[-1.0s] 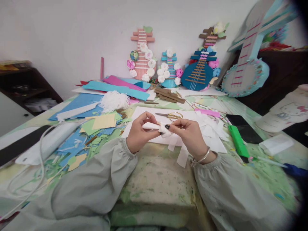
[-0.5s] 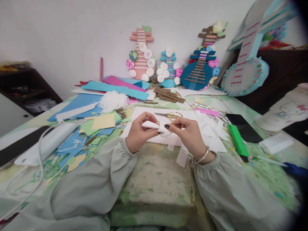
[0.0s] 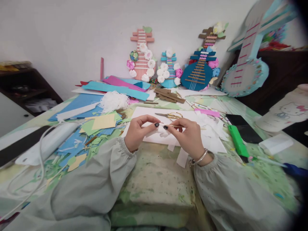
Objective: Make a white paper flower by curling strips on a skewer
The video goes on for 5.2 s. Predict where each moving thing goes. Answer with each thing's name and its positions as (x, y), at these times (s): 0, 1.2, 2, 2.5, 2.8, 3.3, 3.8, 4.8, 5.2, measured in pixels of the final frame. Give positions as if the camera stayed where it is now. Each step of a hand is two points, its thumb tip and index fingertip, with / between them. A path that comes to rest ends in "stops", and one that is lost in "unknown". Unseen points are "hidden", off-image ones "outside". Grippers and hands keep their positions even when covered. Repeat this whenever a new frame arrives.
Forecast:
thin wooden skewer: (173, 126) (172, 130) (173, 134) (173, 135) (172, 135) (173, 134) hidden hidden hidden
left hand: (158, 122)/(160, 123) (161, 131)/(164, 124) (160, 128)/(158, 122) (161, 127)/(158, 122) (160, 127)/(159, 121) (160, 126)/(159, 121) (158, 122)/(150, 108) (162, 124)/(160, 122) (163, 126)/(163, 126)
right hand: (167, 126)/(170, 130) (168, 129)/(180, 140) (165, 126)/(173, 139) stops

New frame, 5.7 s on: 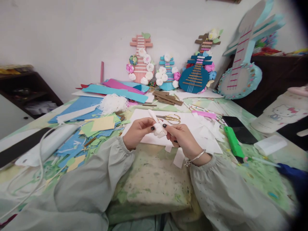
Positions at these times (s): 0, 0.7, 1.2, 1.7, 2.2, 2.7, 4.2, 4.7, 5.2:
thin wooden skewer: hidden (170, 134) (170, 135) (168, 136) (166, 136) (164, 132) stops
left hand: (157, 127)/(157, 128) (158, 128)/(154, 123) (154, 127)/(151, 122) (156, 124)/(153, 125) stops
right hand: (164, 124)/(169, 138) (164, 126)/(166, 137) (163, 128)/(165, 138) (159, 131)/(163, 141) (161, 132)/(167, 144) stops

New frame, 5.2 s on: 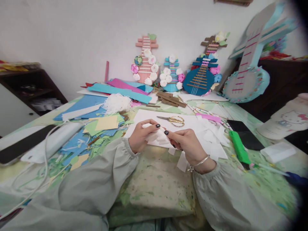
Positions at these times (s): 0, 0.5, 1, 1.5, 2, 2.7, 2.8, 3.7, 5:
white paper strip flower: (160, 134) (163, 130) (162, 132) (162, 134) (162, 134) (162, 134) (162, 133) (161, 141) (165, 144)
thin wooden skewer: (167, 132) (174, 137) (174, 138) (174, 138) (174, 138) hidden hidden (179, 123) (172, 129)
left hand: (161, 126)/(158, 127) (158, 130)/(163, 123) (160, 131)/(163, 131) (161, 134)/(155, 138) (163, 132)/(156, 138) (164, 133)/(156, 139) (163, 133)/(155, 138) (162, 137)/(156, 140) (165, 138)/(165, 137)
right hand: (166, 132)/(172, 145) (167, 129)/(173, 141) (167, 131)/(173, 141) (166, 132)/(173, 143) (167, 131)/(175, 144) (167, 131)/(175, 144) (167, 130)/(174, 144) (172, 132)/(172, 130) (164, 138)/(167, 137)

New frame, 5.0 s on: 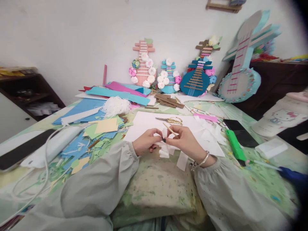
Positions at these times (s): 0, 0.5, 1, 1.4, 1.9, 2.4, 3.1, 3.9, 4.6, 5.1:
white paper strip flower: (164, 144) (167, 141) (167, 140) (167, 136) (169, 135) (168, 139) (168, 139) (168, 134) (166, 134) (168, 135)
thin wooden skewer: (170, 130) (173, 126) (174, 127) (176, 125) (177, 123) (172, 128) (172, 127) (176, 122) stops
left hand: (164, 138)/(164, 137) (168, 136)/(164, 136) (166, 136)/(165, 134) (163, 133)/(165, 131) (162, 131)/(165, 130) (167, 137)/(163, 133) (166, 137)/(163, 133) (162, 131)/(159, 121) (157, 132)/(155, 127) (164, 135)/(164, 135)
right hand: (164, 139)/(166, 138) (167, 133)/(172, 135) (166, 137)/(168, 135) (168, 131)/(172, 132) (173, 129)/(174, 129) (168, 133)/(172, 134) (167, 132)/(172, 133) (171, 129)/(173, 129) stops

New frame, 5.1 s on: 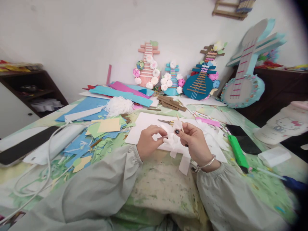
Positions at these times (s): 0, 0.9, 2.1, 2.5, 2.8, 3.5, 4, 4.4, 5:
white paper strip flower: (172, 138) (172, 137) (174, 140) (174, 139) (174, 139) (171, 139) (171, 143) (169, 143) (167, 144)
thin wooden skewer: (181, 124) (180, 123) (180, 124) (180, 123) (180, 123) (176, 125) (176, 128) (174, 129) (173, 130)
left hand: (167, 138)/(168, 137) (166, 134)/(172, 138) (171, 139)/(170, 135) (169, 138)/(168, 130) (167, 139)/(169, 130) (163, 134)/(164, 136) (170, 137)/(167, 135) (169, 135)/(164, 136) (170, 139)/(164, 138)
right hand: (176, 131)/(179, 131) (176, 130)/(178, 131) (176, 130)/(178, 131) (176, 130)/(177, 129) (176, 131)/(177, 130) (173, 133)/(175, 132) (171, 137)/(174, 136) (170, 137)/(174, 138) (168, 141)/(170, 138)

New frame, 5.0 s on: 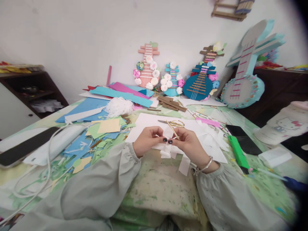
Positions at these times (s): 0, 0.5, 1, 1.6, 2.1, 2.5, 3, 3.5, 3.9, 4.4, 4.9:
thin wooden skewer: (173, 131) (173, 131) (174, 130) (177, 129) (174, 134) (177, 135) (179, 135) (180, 133) (181, 134) (178, 134) (176, 134)
left hand: (170, 139)/(164, 138) (171, 141)/(165, 139) (170, 136)/(164, 139) (169, 136)/(164, 135) (168, 135)/(167, 133) (169, 137)/(170, 137) (168, 138)/(170, 135) (169, 138)/(167, 132) (169, 140)/(167, 135) (171, 139)/(168, 137) (168, 134)/(166, 136)
right hand: (167, 142)/(170, 138) (168, 141)/(172, 141) (169, 139)/(173, 138) (178, 130)/(173, 132) (177, 137)/(171, 131) (172, 136)/(167, 133) (171, 136)/(169, 138) (174, 136)/(171, 137) (176, 135)/(171, 137) (173, 134)/(171, 134) (170, 136)/(171, 137)

